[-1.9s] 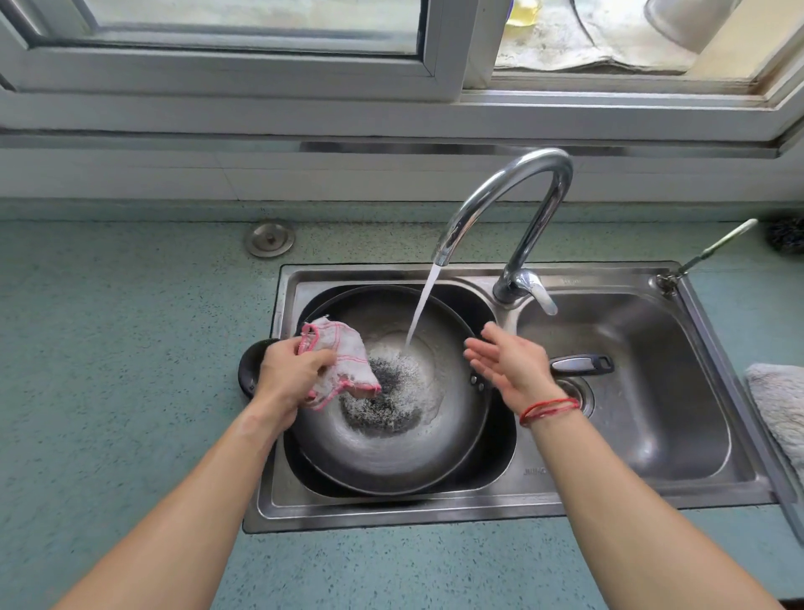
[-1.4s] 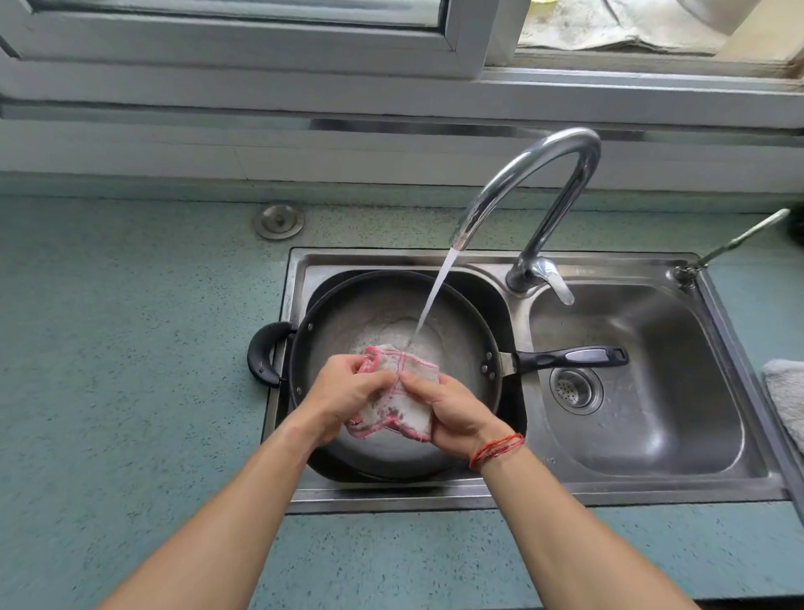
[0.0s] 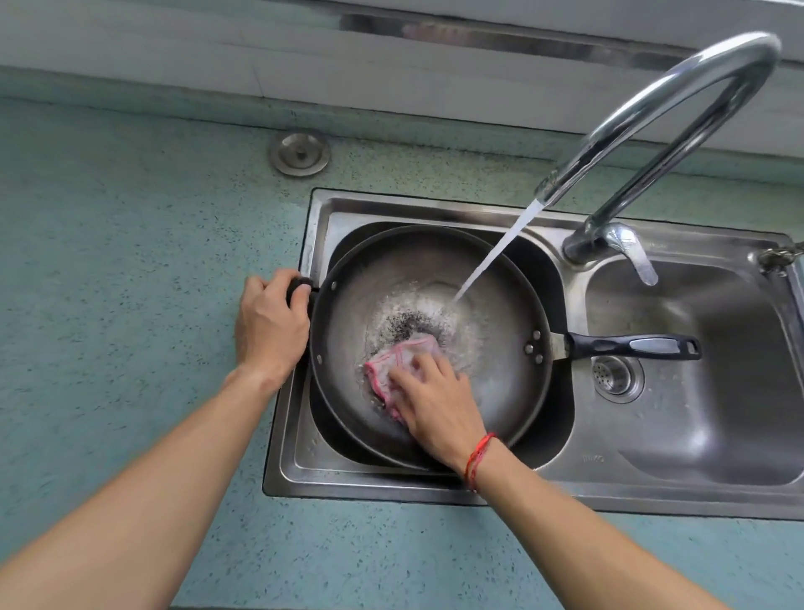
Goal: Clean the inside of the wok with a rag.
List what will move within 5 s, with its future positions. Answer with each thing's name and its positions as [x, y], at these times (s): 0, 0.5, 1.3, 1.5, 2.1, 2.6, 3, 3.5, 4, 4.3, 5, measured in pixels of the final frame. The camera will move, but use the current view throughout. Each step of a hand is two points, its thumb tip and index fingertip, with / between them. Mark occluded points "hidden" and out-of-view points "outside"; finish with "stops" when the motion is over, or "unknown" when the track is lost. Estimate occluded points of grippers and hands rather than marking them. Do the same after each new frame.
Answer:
white rag with pink edging: [402, 370] [431, 312] [397, 313] [447, 319] [380, 367] [455, 329] [395, 391] [424, 311] [382, 388] [396, 301] [423, 333]
left hand: [301, 282]/[300, 278] [301, 282]/[300, 276] [302, 281]/[293, 275] [301, 280]/[283, 286] [301, 277]/[292, 297] [299, 279]/[288, 294] stops
right hand: [399, 396]/[398, 380] [438, 332]/[430, 312] [396, 332]/[392, 308] [453, 337]/[448, 321] [378, 395]/[387, 388] [454, 349]/[456, 334] [406, 430]/[408, 424] [426, 332]/[425, 306] [390, 417]/[397, 412] [402, 324]/[397, 297] [426, 343]/[429, 339]

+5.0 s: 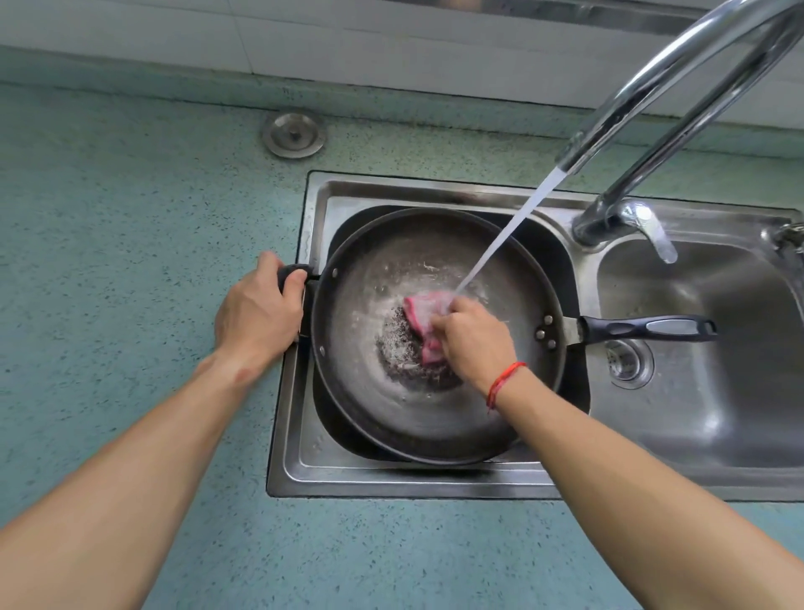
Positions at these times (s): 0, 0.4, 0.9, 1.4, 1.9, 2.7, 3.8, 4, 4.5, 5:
white rag with pink edging: [430, 321] [418, 348] [455, 379] [392, 299] [461, 345] [450, 371] [416, 360] [397, 360] [414, 277] [455, 388]
right hand: [432, 331]/[435, 328] [422, 362]/[428, 360] [457, 389]/[463, 384] [403, 319]/[402, 313] [469, 358]/[461, 350] [589, 285]/[659, 226] [417, 384]/[418, 360] [392, 376]/[403, 376] [421, 286]/[427, 288] [449, 399]/[461, 389]

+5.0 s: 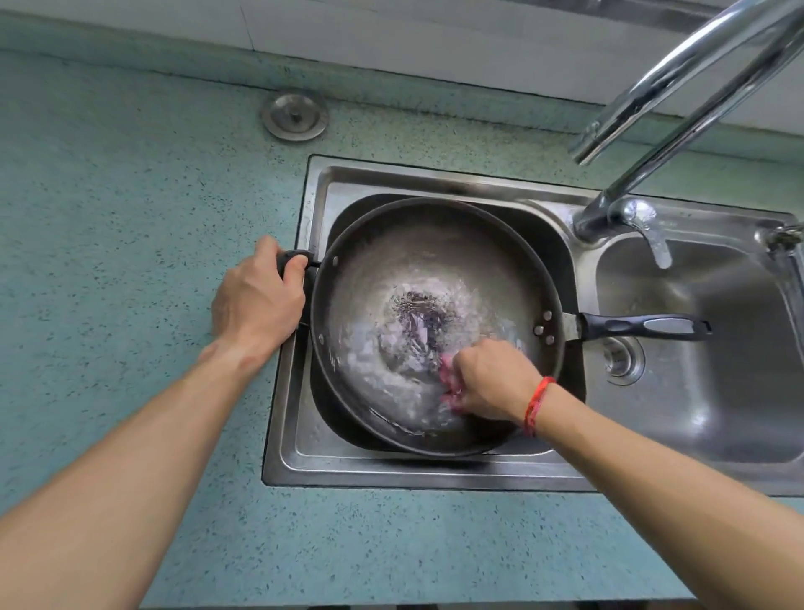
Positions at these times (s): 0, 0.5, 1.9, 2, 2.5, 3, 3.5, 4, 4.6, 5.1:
white rag with pink edging: [454, 380] [363, 296] [413, 284] [439, 292] [370, 339] [466, 321] [371, 360] [441, 305] [401, 304] [438, 384]
right hand: [447, 390]/[459, 381] [371, 300]/[374, 300] [421, 289]/[422, 281] [447, 302]/[448, 298] [381, 347]/[384, 344] [458, 310]/[475, 318] [380, 363]/[377, 362] [447, 316]/[441, 301] [401, 306]/[406, 302] [445, 389]/[446, 391]

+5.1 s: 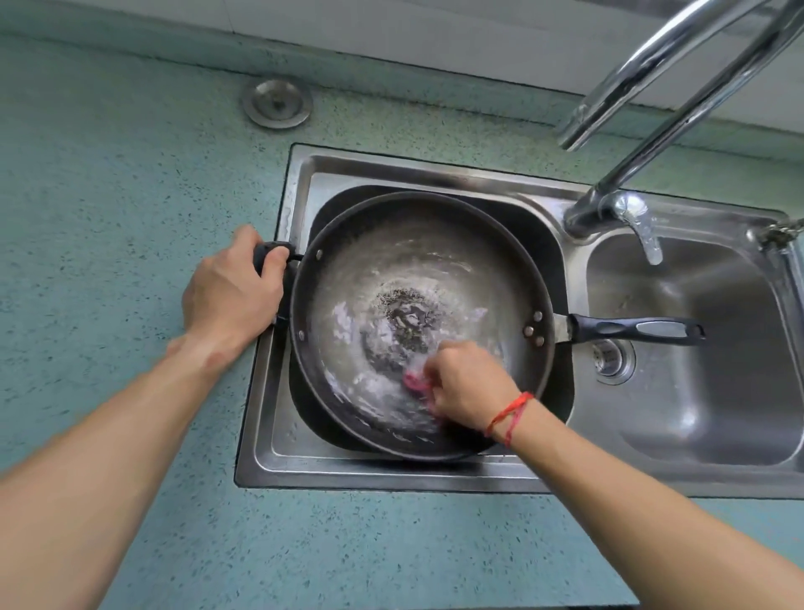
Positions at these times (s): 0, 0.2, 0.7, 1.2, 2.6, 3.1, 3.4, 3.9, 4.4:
white rag with pink edging: [422, 382] [358, 380] [421, 261] [454, 379] [448, 404] [323, 297] [412, 246] [472, 372] [338, 372]
right hand: [430, 387]/[431, 389] [364, 380]/[366, 384] [422, 274]/[424, 263] [466, 401]/[465, 387] [451, 411]/[453, 403] [334, 295]/[320, 291] [422, 254]/[423, 226] [471, 371]/[473, 361] [343, 378]/[337, 364]

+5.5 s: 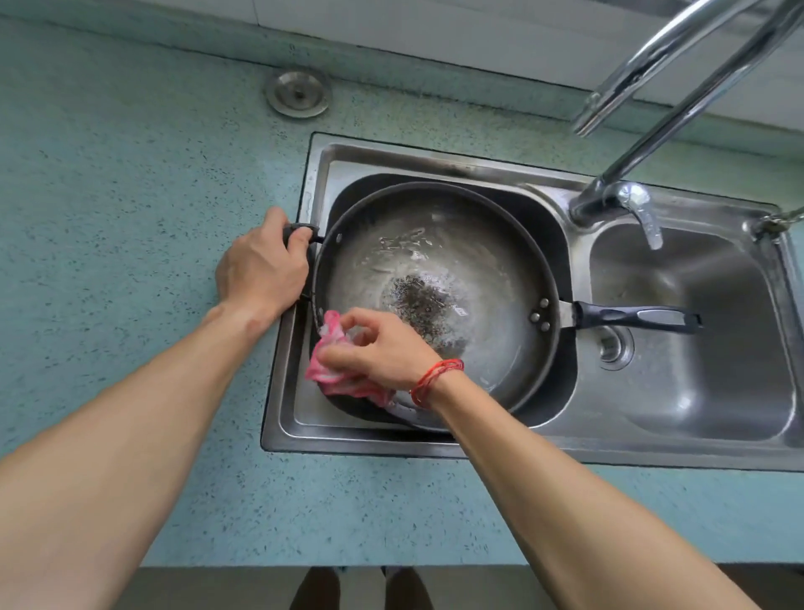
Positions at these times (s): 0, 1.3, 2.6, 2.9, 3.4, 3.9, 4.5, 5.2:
white rag with pink edging: [339, 362] [524, 264] [335, 300] [385, 357] [405, 270] [345, 243] [380, 401] [515, 370]
right hand: [321, 356]/[331, 345] [538, 277]/[542, 270] [338, 305]/[331, 300] [398, 363]/[389, 351] [419, 257]/[415, 245] [345, 222]/[347, 222] [374, 391]/[373, 389] [516, 356]/[519, 353]

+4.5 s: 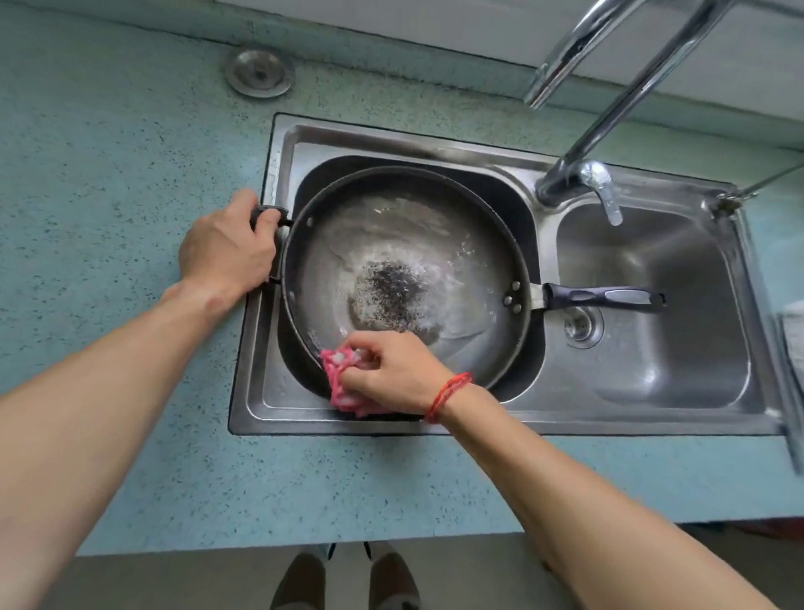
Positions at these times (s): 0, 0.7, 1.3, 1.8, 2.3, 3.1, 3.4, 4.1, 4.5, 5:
white rag with pink edging: [349, 381] [485, 348] [468, 224] [411, 186] [323, 233] [310, 260] [359, 208] [474, 347] [341, 350] [366, 227]
right hand: [342, 371]/[342, 369] [485, 334]/[489, 331] [483, 215]/[487, 209] [420, 172]/[419, 167] [329, 227]/[325, 219] [318, 263]/[301, 267] [357, 217]/[355, 220] [472, 339]/[474, 326] [348, 345]/[335, 352] [366, 245]/[361, 228]

